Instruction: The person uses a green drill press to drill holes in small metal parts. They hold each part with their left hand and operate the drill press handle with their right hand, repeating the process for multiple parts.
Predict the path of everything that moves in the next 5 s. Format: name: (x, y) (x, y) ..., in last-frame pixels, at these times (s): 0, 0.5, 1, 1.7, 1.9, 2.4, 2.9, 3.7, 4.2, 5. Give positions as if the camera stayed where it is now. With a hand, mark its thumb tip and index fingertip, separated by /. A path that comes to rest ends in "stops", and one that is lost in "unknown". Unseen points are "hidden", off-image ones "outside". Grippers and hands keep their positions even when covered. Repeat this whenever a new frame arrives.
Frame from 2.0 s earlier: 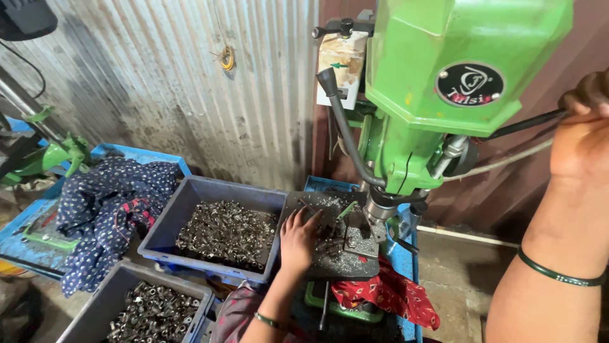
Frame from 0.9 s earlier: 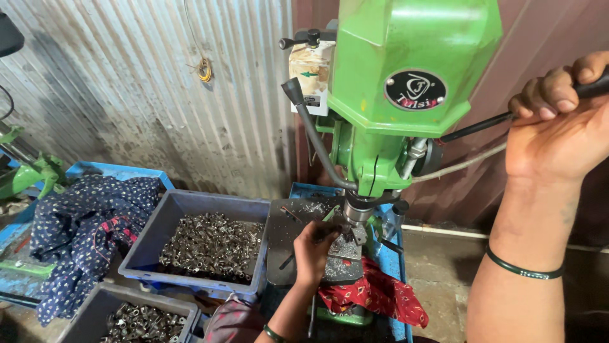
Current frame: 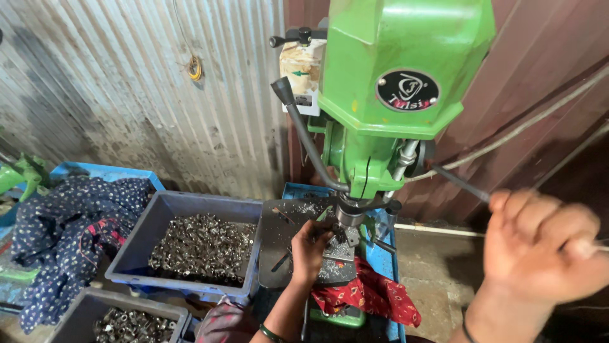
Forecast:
black drill press feed handle: (487, 198) (487, 204) (509, 104) (509, 105) (510, 126) (480, 203) (491, 191) (510, 103) (509, 104) (516, 101)
left hand: (336, 227)/(334, 218) (337, 227)/(334, 219) (329, 220)/(327, 229) (332, 236)/(328, 228) (333, 232)/(330, 225) (327, 229)/(317, 211) (330, 233)/(325, 219) (317, 226)/(314, 217) (307, 227)/(301, 225) (308, 237)/(301, 225)
right hand: (587, 233)/(546, 242) (576, 257)/(537, 259) outside/(560, 106) outside/(558, 105) outside/(561, 140) (572, 264)/(522, 255) outside/(539, 227) outside/(564, 102) outside/(564, 104) outside/(559, 101)

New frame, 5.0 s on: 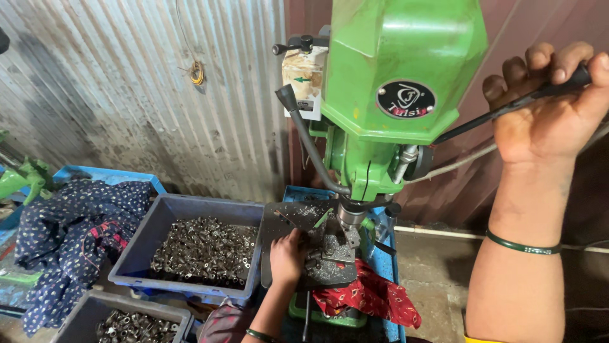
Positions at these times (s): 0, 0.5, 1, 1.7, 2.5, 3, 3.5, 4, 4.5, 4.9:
black drill press feed handle: (509, 108) (510, 107) (507, 108) (498, 105) (507, 101) (494, 177) (472, 202) (476, 200) (499, 114) (501, 113)
left hand: (310, 239)/(303, 227) (330, 242)/(328, 226) (326, 240)/(326, 227) (326, 242)/(324, 228) (334, 237)/(331, 227) (332, 234)/(331, 225) (329, 235)/(330, 226) (331, 233)/(331, 227) (326, 228)/(324, 232) (330, 241)/(328, 229)
right hand: (600, 68)/(549, 107) (601, 66)/(550, 99) (600, 65)/(549, 98) (584, 58)/(565, 76) (590, 57)/(546, 102) outside/(531, 217) (575, 255)/(516, 249) (596, 255)/(523, 245) (608, 57)/(547, 115) outside/(550, 109)

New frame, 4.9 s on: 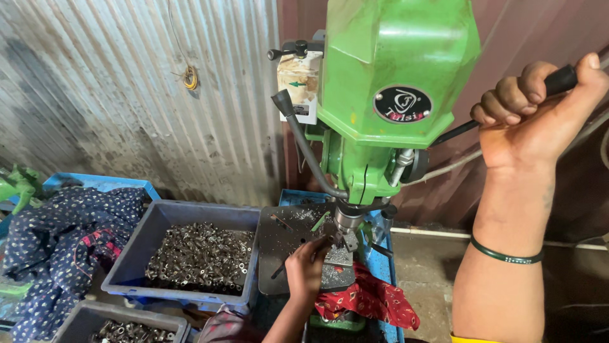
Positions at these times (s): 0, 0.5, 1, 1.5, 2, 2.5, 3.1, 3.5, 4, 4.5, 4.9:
black drill press feed handle: (495, 115) (490, 157) (468, 203) (478, 186) (496, 174) (482, 212) (499, 124) stops
small metal part: (334, 239) (337, 237) (334, 235) (318, 237) (336, 239) (334, 236) hidden hidden hidden hidden hidden
small metal part: hidden hidden hidden hidden hidden hidden hidden hidden (314, 248) (336, 240) (336, 239)
left hand: (329, 245)/(326, 233) (331, 237)/(329, 229) (330, 239)/(327, 228) (317, 242)/(314, 229) (331, 248)/(331, 232) (326, 249)/(326, 230) (276, 241)/(269, 222) (298, 266)/(300, 240) (314, 252)/(304, 236) (339, 242)/(331, 228) (340, 240)/(330, 227)
right hand: (603, 64)/(543, 111) (605, 156)/(542, 173) (573, 261)/(513, 249) (605, 211)/(533, 210) (588, 187)/(551, 203) (566, 247)/(532, 259) (580, 95)/(551, 114) (578, 103)/(549, 124) (578, 106)/(546, 129) (580, 111)/(545, 134) (580, 114)/(545, 138)

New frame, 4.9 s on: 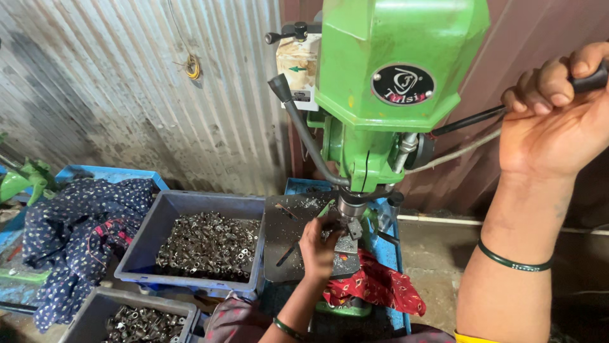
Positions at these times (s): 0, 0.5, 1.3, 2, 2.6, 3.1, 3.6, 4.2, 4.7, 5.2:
black drill press feed handle: (512, 107) (486, 193) (513, 107) (515, 106) (487, 191) (501, 174) (511, 105) (509, 109) (512, 109) (508, 152)
small metal part: (341, 227) (342, 227) (342, 227) (342, 227) (341, 224) (329, 222) hidden hidden hidden hidden
small metal part: hidden hidden hidden hidden hidden hidden hidden (311, 261) (337, 224) (341, 222)
left hand: (345, 228)/(335, 214) (336, 223)/(336, 212) (333, 216)/(329, 218) (333, 231)/(332, 222) (333, 221)/(334, 208) (319, 219)/(322, 205) (290, 220)/(281, 205) (318, 263)/(309, 252) (341, 224)/(332, 212) (347, 227)/(339, 214)
right hand: (601, 91)/(561, 118) (592, 223)/(549, 231) outside/(576, 105) outside/(566, 106) (583, 243)/(538, 244) outside/(562, 204) (595, 73)/(573, 97) (590, 81)/(571, 110) (606, 78)/(571, 106) outside/(561, 178)

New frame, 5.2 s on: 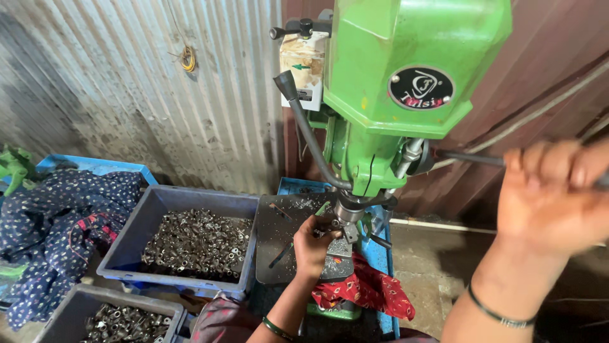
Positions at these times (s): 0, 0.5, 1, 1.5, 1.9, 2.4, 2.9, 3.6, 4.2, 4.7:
black drill press feed handle: (509, 162) (489, 203) (501, 176) (513, 95) (515, 95) (488, 198) (484, 202) (510, 127) (514, 127) (515, 127)
small metal part: (336, 225) (337, 226) (333, 226) (334, 230) (336, 229) (336, 226) (316, 223) hidden hidden hidden
small metal part: hidden hidden hidden hidden hidden hidden hidden hidden (312, 238) (336, 228)
left hand: (342, 230)/(335, 216) (341, 233)/(331, 218) (325, 221)/(322, 224) (324, 235)/(322, 226) (329, 234)/(327, 225) (330, 225)/(327, 217) (309, 220)/(308, 208) (318, 246)/(311, 223) (317, 243)/(316, 215) (326, 234)/(326, 217)
right hand: outside/(560, 190) (579, 256)/(533, 255) outside/(555, 204) outside/(556, 90) outside/(559, 90) (589, 246)/(532, 243) (584, 257)/(522, 252) outside/(559, 135) outside/(561, 139) outside/(562, 138)

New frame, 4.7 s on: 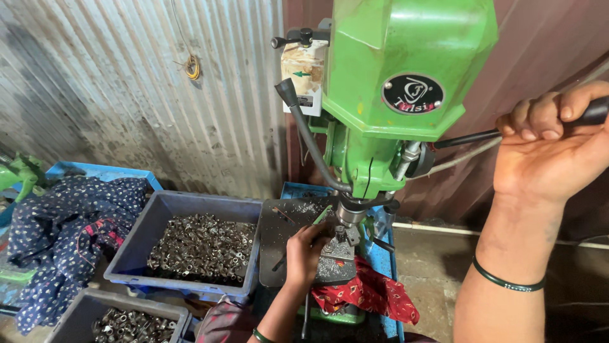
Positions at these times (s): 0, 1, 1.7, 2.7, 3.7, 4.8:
black drill press feed handle: (512, 130) (486, 204) (506, 149) (509, 127) (492, 191) (501, 185)
right hand: outside/(558, 140) (578, 260)/(535, 252) (606, 147)/(571, 166) (600, 100)/(573, 127) (597, 231)/(550, 229) (598, 206)/(560, 212)

